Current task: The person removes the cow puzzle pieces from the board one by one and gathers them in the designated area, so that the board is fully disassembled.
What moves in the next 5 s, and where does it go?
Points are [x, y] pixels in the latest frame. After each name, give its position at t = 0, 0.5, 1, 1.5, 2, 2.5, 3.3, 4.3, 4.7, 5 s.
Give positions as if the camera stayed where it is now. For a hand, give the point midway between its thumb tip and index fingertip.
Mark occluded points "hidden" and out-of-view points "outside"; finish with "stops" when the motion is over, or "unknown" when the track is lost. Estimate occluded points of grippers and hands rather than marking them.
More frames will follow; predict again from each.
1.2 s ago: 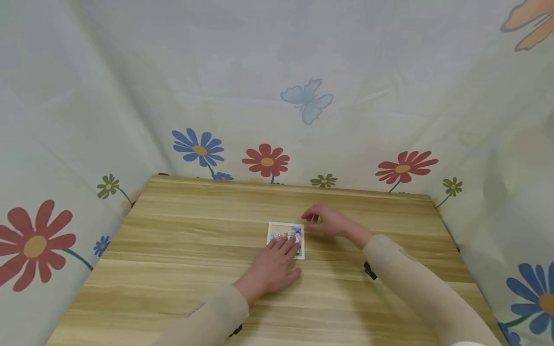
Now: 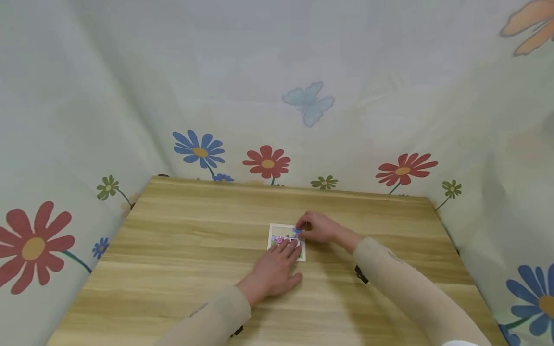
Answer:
blue sky corner puzzle piece: [298, 233] [296, 232] [296, 232] [296, 231] [307, 227] [348, 226] [360, 233] stops
right hand: [292, 231] [291, 229] [291, 228] [291, 228] [301, 220] [340, 220] [351, 227] [340, 218] [313, 220] [297, 223]

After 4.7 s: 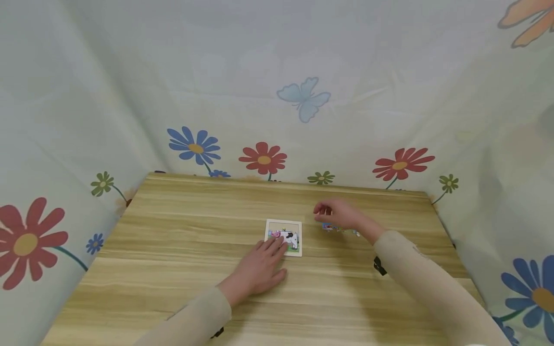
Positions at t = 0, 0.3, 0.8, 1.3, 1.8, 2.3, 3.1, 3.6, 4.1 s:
right hand: [309, 215] [294, 219] [276, 223] [269, 228] [268, 231] stops

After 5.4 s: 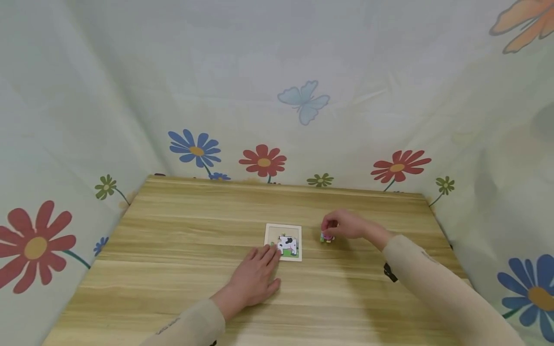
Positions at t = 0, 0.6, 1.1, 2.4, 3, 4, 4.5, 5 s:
right hand: [317, 232] [319, 235] [320, 234] [321, 238] [312, 231] [280, 233] [277, 237] [276, 237]

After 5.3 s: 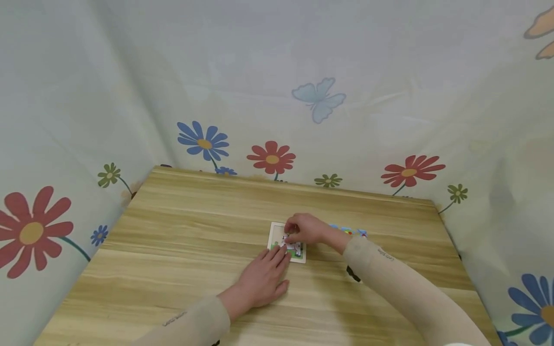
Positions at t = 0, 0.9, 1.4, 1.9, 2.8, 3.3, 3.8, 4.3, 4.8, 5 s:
white cow body puzzle piece: [287, 239] [287, 241] [287, 242] [288, 241] [289, 240] [289, 240] [289, 242] [304, 234] [334, 236] [342, 238]
right hand: [281, 235] [283, 234] [282, 234] [284, 237] [285, 236] [284, 236] [283, 233] [299, 225] [325, 225] [334, 228]

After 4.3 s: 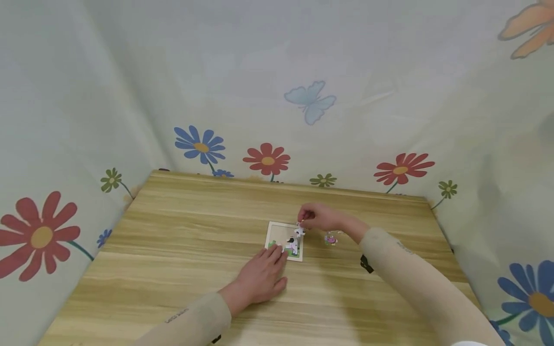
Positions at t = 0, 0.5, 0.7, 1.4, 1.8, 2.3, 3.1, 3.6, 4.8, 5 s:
white cow body puzzle piece: [299, 233] [328, 233] [336, 235] [345, 244] stops
right hand: [295, 223] [320, 223] [328, 226] [336, 233] [336, 234] [334, 238] [303, 227] [288, 232] stops

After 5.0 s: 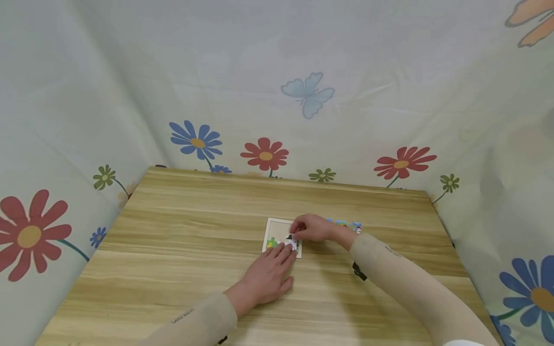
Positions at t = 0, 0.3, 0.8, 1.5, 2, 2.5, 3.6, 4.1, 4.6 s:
black-spotted cow rump puzzle piece: [292, 237] [292, 238] [292, 238] [291, 239] [292, 239] [291, 238] [291, 229] [313, 231] [345, 235]
right hand: [287, 233] [287, 233] [287, 233] [287, 234] [287, 233] [287, 233] [288, 224] [308, 225] [340, 228]

